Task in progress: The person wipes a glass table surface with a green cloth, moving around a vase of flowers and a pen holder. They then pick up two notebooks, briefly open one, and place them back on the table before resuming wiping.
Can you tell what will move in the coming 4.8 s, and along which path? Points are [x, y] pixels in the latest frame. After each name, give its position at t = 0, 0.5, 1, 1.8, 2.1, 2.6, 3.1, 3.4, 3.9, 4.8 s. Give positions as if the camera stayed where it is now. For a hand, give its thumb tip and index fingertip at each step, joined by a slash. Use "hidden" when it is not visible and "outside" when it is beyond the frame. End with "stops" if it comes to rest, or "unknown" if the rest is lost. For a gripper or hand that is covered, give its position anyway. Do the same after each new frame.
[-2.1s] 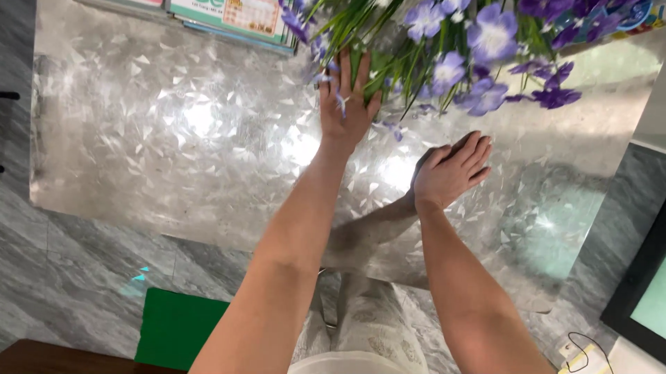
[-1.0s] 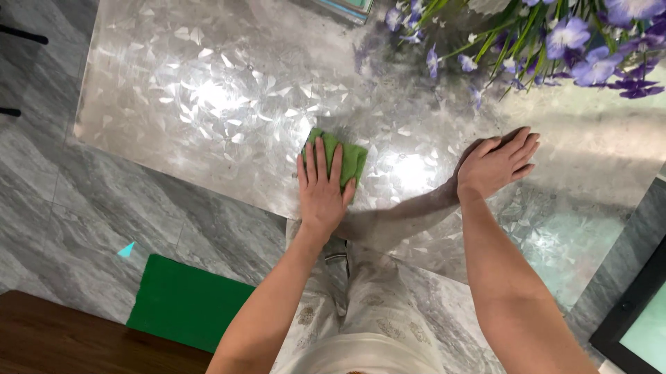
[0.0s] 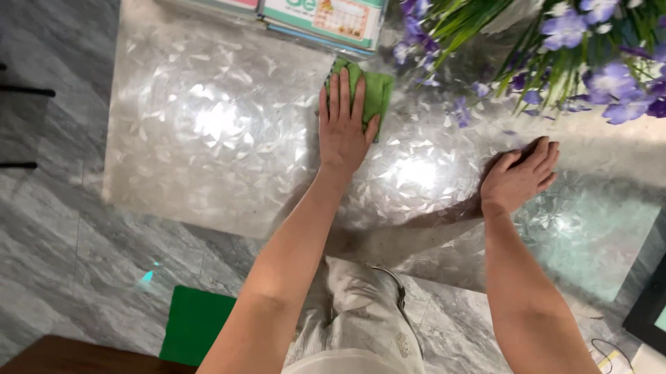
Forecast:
green cloth: [359, 100] [318, 187] [310, 180] [315, 143] stops
teal Boba Tea notebook: [325, 18] [325, 18] [325, 18] outside outside outside outside outside outside outside
pink Campus notebook: [229, 4] [229, 4] [229, 4] [229, 4] [229, 4] [229, 4] [229, 4] [229, 4] [229, 4] outside
left hand: [378, 114]/[362, 76] [334, 203]/[316, 173] [330, 195]/[309, 166] [374, 39]/[358, 5] [369, 29]/[364, 19] outside outside outside [377, 27]/outside outside
right hand: [521, 153]/[545, 137] [521, 150]/[547, 135] [373, 129]/[397, 101] [365, 127]/[388, 100] stops

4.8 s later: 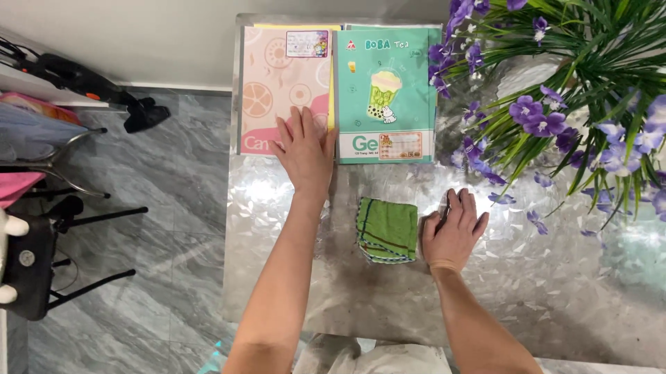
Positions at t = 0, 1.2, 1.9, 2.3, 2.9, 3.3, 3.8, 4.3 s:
teal Boba Tea notebook: [385, 96] [385, 96] [385, 96] [385, 96] [385, 96] [385, 96] [425, 96] [398, 98]
pink Campus notebook: [285, 91] [359, 128] [421, 133] [420, 140] [424, 160] [311, 131] [309, 101] [307, 98]
left hand: [334, 131]/[304, 110] [348, 247]/[349, 219] [351, 247]/[359, 218] [354, 253]/[361, 217] [410, 256]/[394, 244] [293, 180]/[272, 166] [282, 132]/[257, 108] [283, 135]/[253, 113]
right hand: [434, 215]/[451, 190] [440, 155]/[398, 145] [481, 183]/[432, 171] [536, 232]/[484, 215] [443, 164]/[414, 160] [389, 158]/[378, 146] [391, 155]/[399, 126] [369, 157]/[376, 127]

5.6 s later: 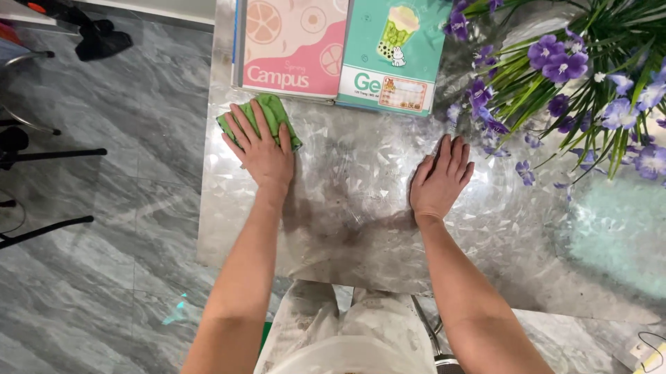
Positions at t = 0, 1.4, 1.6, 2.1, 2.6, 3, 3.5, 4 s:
green cloth: [260, 123] [255, 123] [256, 123] [331, 175] [243, 114] [277, 154] [334, 214] [232, 139]
left hand: [288, 124]/[256, 100] [244, 81]/[223, 69] [242, 85]/[222, 74] [352, 179]/[334, 156] [273, 115]/[245, 93] [304, 159]/[278, 140] [356, 218]/[330, 200] [258, 137]/[225, 123]

